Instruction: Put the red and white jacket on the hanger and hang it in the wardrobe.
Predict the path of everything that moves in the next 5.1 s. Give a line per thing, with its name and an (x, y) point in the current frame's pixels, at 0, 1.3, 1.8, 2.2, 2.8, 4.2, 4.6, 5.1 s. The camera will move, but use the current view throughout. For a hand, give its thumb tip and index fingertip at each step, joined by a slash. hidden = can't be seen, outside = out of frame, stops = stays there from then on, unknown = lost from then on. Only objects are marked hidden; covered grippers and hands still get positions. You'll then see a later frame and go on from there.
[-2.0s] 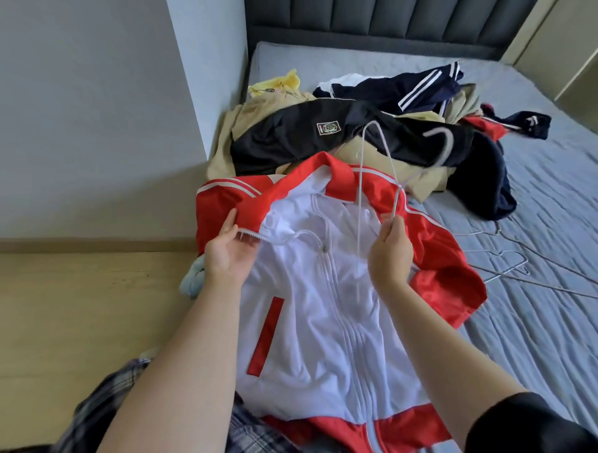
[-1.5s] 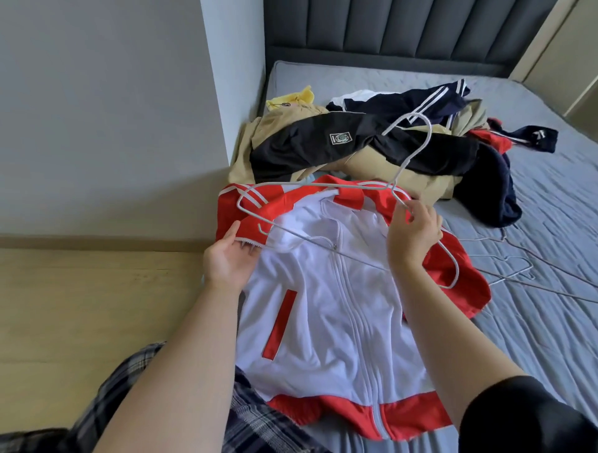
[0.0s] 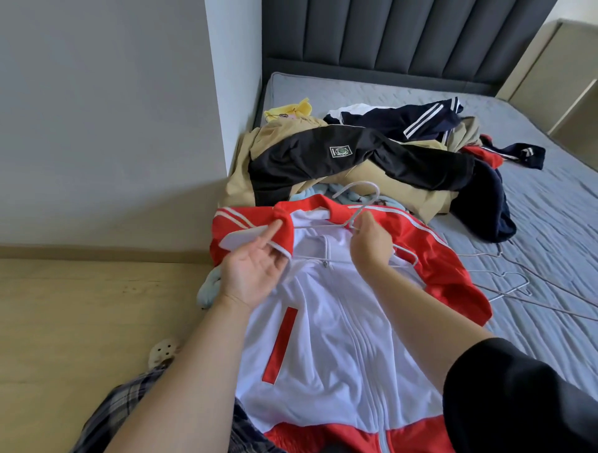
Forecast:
red and white jacket: (341, 322) (337, 330) (339, 329) (339, 328) (347, 324) (142, 101) hidden outside
white wire hanger: (341, 229) (285, 207) (270, 207) (274, 208) (280, 220) outside hidden hidden
left hand: (263, 233)/(282, 222) (256, 235)/(257, 235) (246, 237)/(245, 251) (246, 241)/(248, 242) (239, 253)/(248, 255) outside unknown
right hand: (365, 232)/(358, 229) (297, 206)/(301, 202) (328, 240)/(350, 240) (365, 230)/(361, 240) (404, 206)/(400, 203) outside unknown

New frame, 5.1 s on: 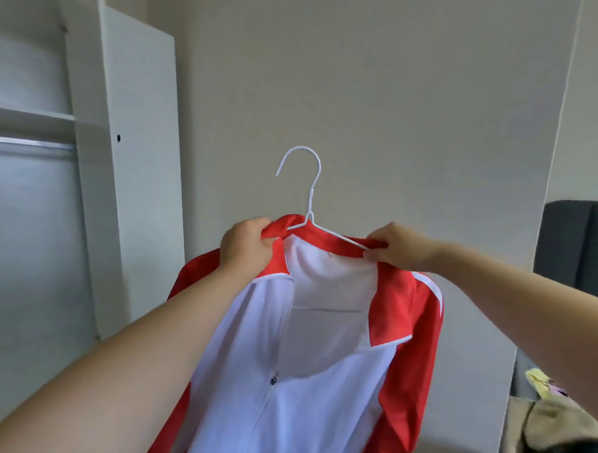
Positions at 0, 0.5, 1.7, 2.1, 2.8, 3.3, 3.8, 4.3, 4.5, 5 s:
red and white jacket: (299, 355) (347, 357) (315, 378) (333, 401) (398, 425) outside outside outside outside outside
white wire hanger: (310, 221) (339, 199) (327, 212) (325, 232) (371, 248) outside outside outside outside outside
left hand: (271, 233)/(269, 238) (306, 234)/(287, 216) (304, 230)/(295, 237) (300, 249)/(290, 257) (322, 292)/(315, 298) (524, 100)/(509, 107) outside outside outside outside
right hand: (366, 254)/(369, 259) (398, 215)/(389, 203) (401, 251)/(406, 249) (387, 266)/(393, 280) (443, 267)/(448, 271) outside outside outside outside outside

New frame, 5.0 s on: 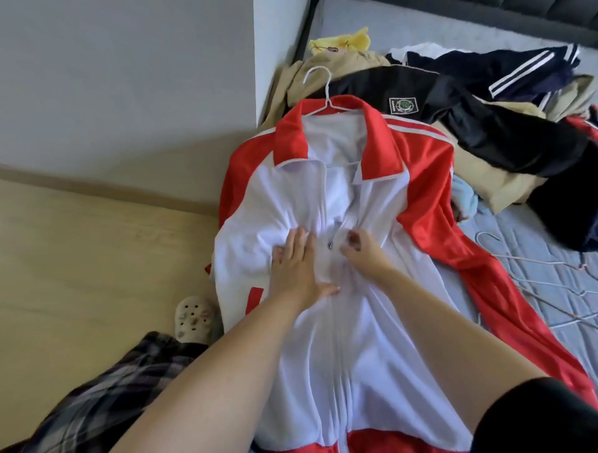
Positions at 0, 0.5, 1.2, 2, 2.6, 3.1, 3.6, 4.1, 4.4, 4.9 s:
red and white jacket: (341, 276) (340, 267) (338, 269) (341, 271) (337, 252) (330, 236) (338, 241) (337, 253) (340, 258) (225, 124)
white wire hanger: (328, 104) (328, 104) (328, 104) (328, 104) (328, 104) (328, 104) (328, 104) (331, 102) (309, 80) outside
left hand: (339, 284)/(308, 229) (335, 286)/(306, 230) (335, 286)/(307, 229) (336, 273)/(310, 219) (335, 205)/(307, 174) (337, 229)/(301, 179) (335, 231)/(304, 181) (317, 242)/(305, 206) (303, 184)/(285, 148) unknown
right hand: (342, 248)/(347, 236) (325, 247)/(329, 247) (337, 250)/(333, 247) (359, 203)/(350, 201) (345, 145)/(339, 144) (352, 90)/(349, 94) (375, 110)/(377, 104) (383, 132)/(388, 122) (392, 114)/(389, 106) outside

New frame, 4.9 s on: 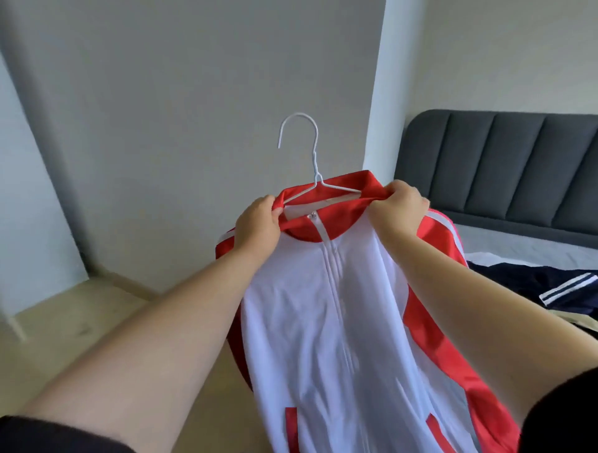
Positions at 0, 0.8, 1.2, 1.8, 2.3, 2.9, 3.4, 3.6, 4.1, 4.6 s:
red and white jacket: (346, 322) (135, 252) (114, 297) (102, 297) outside outside outside outside outside outside
white wire hanger: (318, 180) (156, 88) (114, 140) (72, 189) outside outside outside outside outside outside
left hand: (275, 205)/(272, 209) (98, 116)/(86, 123) (48, 162)/(46, 169) (28, 210)/(27, 216) outside outside outside outside outside outside
right hand: (388, 208)/(380, 199) (172, 168)/(170, 167) (132, 191)/(126, 187) (122, 203)/(127, 205) outside outside outside outside outside outside

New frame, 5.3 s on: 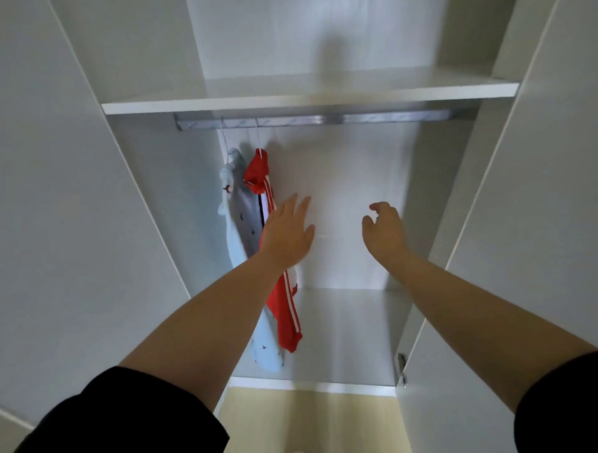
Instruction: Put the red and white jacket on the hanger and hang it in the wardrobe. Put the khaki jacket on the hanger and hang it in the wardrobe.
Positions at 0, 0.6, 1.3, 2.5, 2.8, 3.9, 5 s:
left hand: (311, 223)/(305, 194) outside unknown
right hand: (368, 217)/(371, 207) outside unknown

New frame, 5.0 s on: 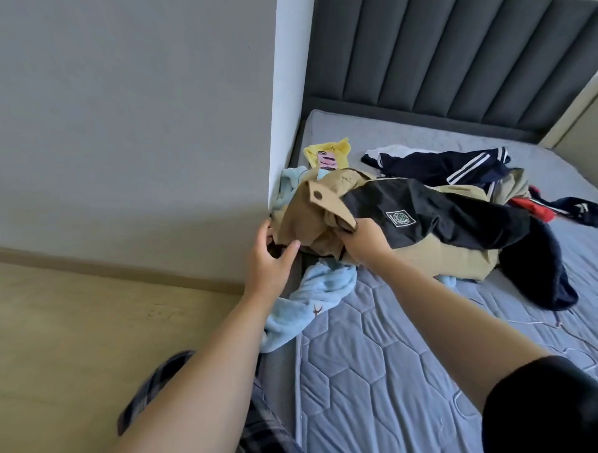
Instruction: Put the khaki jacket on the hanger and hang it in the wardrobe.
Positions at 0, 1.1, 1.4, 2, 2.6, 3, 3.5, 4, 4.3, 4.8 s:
khaki and black jacket: (392, 224) (382, 275) (380, 275) (381, 279) (283, 78) outside outside outside (42, 179) (97, 162)
left hand: (294, 242)/(273, 220) (315, 325)/(303, 310) (316, 309)/(311, 300) (277, 274)/(287, 274) unknown
right hand: (334, 231)/(340, 239) (345, 287)/(352, 279) (326, 334)/(318, 275) (341, 284)/(343, 281) outside unknown

